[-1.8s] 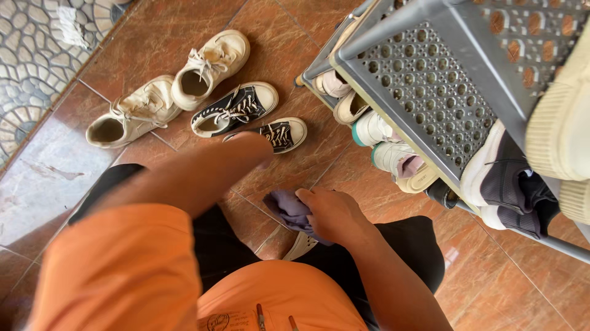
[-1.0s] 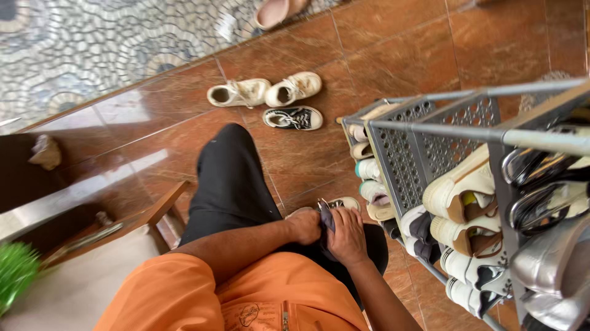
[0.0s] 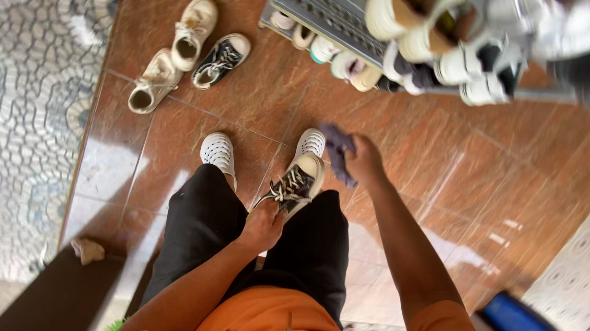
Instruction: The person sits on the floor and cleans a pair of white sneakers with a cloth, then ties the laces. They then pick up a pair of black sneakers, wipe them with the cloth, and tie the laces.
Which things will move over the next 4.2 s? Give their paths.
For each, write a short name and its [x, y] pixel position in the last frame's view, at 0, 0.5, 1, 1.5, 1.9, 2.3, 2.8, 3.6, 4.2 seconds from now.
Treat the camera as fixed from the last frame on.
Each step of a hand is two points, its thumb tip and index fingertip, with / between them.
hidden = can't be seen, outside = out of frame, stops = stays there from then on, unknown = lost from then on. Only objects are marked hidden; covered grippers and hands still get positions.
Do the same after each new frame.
black canvas sneaker with white laces: [289, 191] [282, 182] [286, 205] [273, 251] [282, 266] [282, 252] [277, 229] [274, 209] [270, 231]
purple cloth: [338, 153] [307, 292] outside [354, 288] [316, 278] [324, 286] [349, 304] [348, 298] outside
left hand: [282, 211]/[275, 216] [274, 202]/[276, 213] [283, 235]/[282, 242] [247, 289]/[257, 282] [275, 290]/[270, 283] [285, 250]/[281, 255] [273, 236]/[271, 243] [226, 225]/[246, 223] [243, 244]/[263, 238]
right hand: [346, 147]/[345, 138] [302, 268]/[298, 257] [318, 305]/[306, 288] [346, 257]/[347, 238] [312, 261]/[310, 247] [317, 262]/[314, 250] [346, 269]/[341, 254] [339, 307]/[342, 277] [301, 281]/[300, 267]

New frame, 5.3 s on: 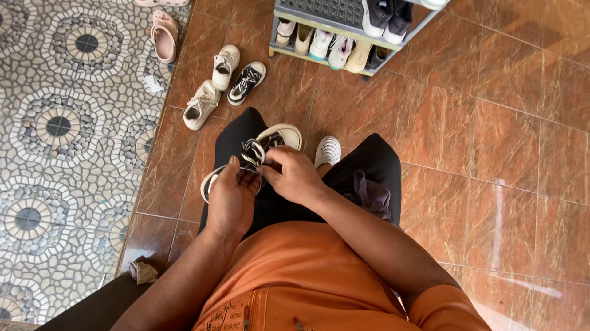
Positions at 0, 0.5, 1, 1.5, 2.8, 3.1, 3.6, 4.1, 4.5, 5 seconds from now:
black canvas sneaker with white laces: [253, 158] [254, 165] [263, 174] [257, 194] [257, 190] [258, 187] [262, 185] [262, 183] [260, 171] [261, 171]
left hand: [233, 159]/[249, 157] [247, 176]/[255, 175] [248, 186]/[244, 168] [229, 200]/[230, 188] [151, 143]/[164, 149] [114, 135]/[114, 127] [249, 189]/[248, 165] [242, 182]/[241, 172] [238, 176]/[237, 147] [246, 179]/[243, 153]
right hand: [260, 169]/[270, 168] [266, 180]/[271, 180] [264, 191]/[254, 178] [294, 198]/[279, 184] [296, 209]/[291, 209] [352, 171]/[345, 172] [373, 154]/[367, 154] [274, 208]/[264, 195] [274, 201]/[266, 193] [270, 176]/[273, 178]

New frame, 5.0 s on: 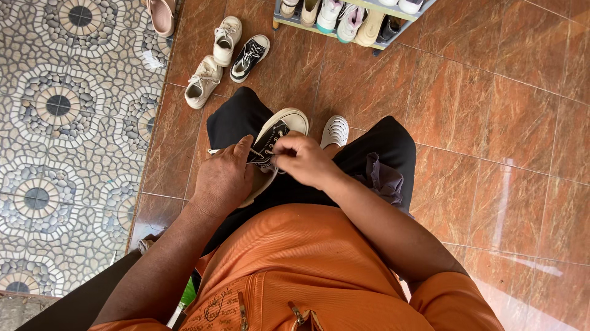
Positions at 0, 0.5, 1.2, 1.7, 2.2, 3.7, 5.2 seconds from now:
black canvas sneaker with white laces: [265, 156] [273, 163] [274, 143] [263, 139] [257, 136] [264, 141] [258, 148]
left hand: [249, 164]/[246, 137] [245, 165]/[248, 140] [234, 151]/[235, 142] [231, 143]/[225, 145] [237, 139]/[227, 148] [226, 136]/[223, 135] [252, 165]/[246, 168]
right hand: [273, 161]/[277, 163] [291, 176]/[294, 187] [340, 148]/[338, 160] [312, 99]/[308, 94] [272, 149]/[277, 151] [300, 197]/[296, 203] [279, 145]/[281, 149]

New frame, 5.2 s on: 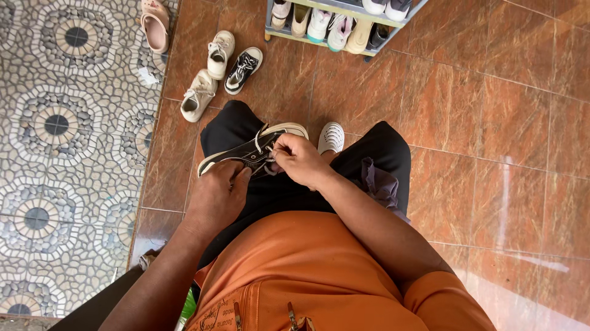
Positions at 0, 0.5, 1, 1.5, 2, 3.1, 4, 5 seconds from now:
black canvas sneaker with white laces: [252, 154] [251, 152] [250, 156] [248, 151] [250, 135] [243, 138] [252, 134] [227, 120]
left hand: [246, 171]/[241, 173] [244, 149]/[252, 156] [240, 145]/[244, 155] [238, 144]/[237, 159] [219, 125]/[230, 127] [223, 132]/[233, 138] [218, 125]/[229, 130] [192, 121]/[204, 118]
right hand: [273, 149]/[275, 154] [266, 162]/[258, 148] [290, 150]/[278, 139] [331, 168]/[322, 158] outside [264, 148]/[269, 147] [278, 201]/[285, 200] [308, 182]/[316, 183]

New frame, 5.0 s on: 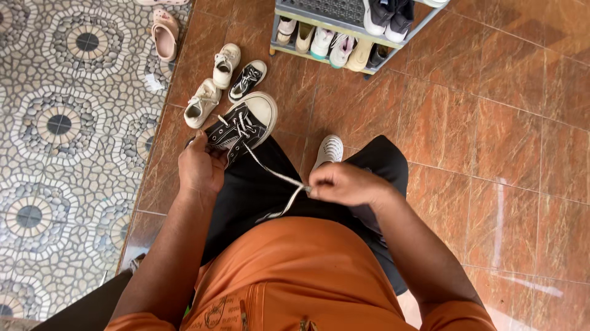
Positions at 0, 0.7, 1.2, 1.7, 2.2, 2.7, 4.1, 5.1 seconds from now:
black canvas sneaker with white laces: [234, 131] [243, 142] [243, 152] [243, 152] [244, 142] [247, 149] [249, 144] [246, 150]
left hand: [200, 130]/[212, 128] [219, 146]/[231, 149] [230, 155]/[240, 166] [231, 147]/[239, 159] [224, 139]/[231, 147] [229, 138]/[236, 145] [217, 133]/[226, 136] [245, 150]/[247, 151]
right hand: [312, 194]/[319, 195] [260, 153]/[268, 154] [277, 132]/[277, 137] [262, 167]/[266, 167] [263, 161]/[270, 159] [267, 178]/[278, 175] [312, 219]/[307, 226] [280, 149]/[282, 152]

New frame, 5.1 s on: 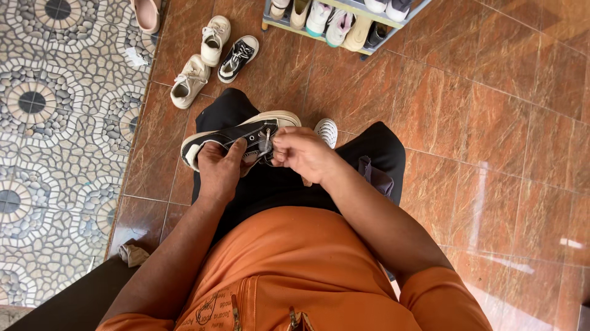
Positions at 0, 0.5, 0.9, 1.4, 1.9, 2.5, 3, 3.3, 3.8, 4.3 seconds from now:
black canvas sneaker with white laces: [242, 141] [242, 143] [247, 145] [245, 146] [245, 144] [245, 143] [246, 145] [246, 146] [255, 150] [249, 143]
left hand: [241, 140]/[243, 141] [242, 139]/[247, 146] [238, 137]/[246, 148] [239, 140]/[246, 147] [238, 137]/[246, 146] [241, 139]/[248, 150] [239, 138]/[247, 146] [238, 137]/[245, 147] [250, 139]/[256, 151] [235, 131]/[243, 138]
right hand: [278, 141]/[279, 144] [258, 151]/[264, 153] [300, 150]/[297, 160] [388, 93]/[367, 84] [272, 143]/[270, 148] [282, 134]/[284, 138] [316, 131]/[313, 134] [350, 135]/[328, 116] [358, 124]/[350, 115] [401, 32]/[396, 23]

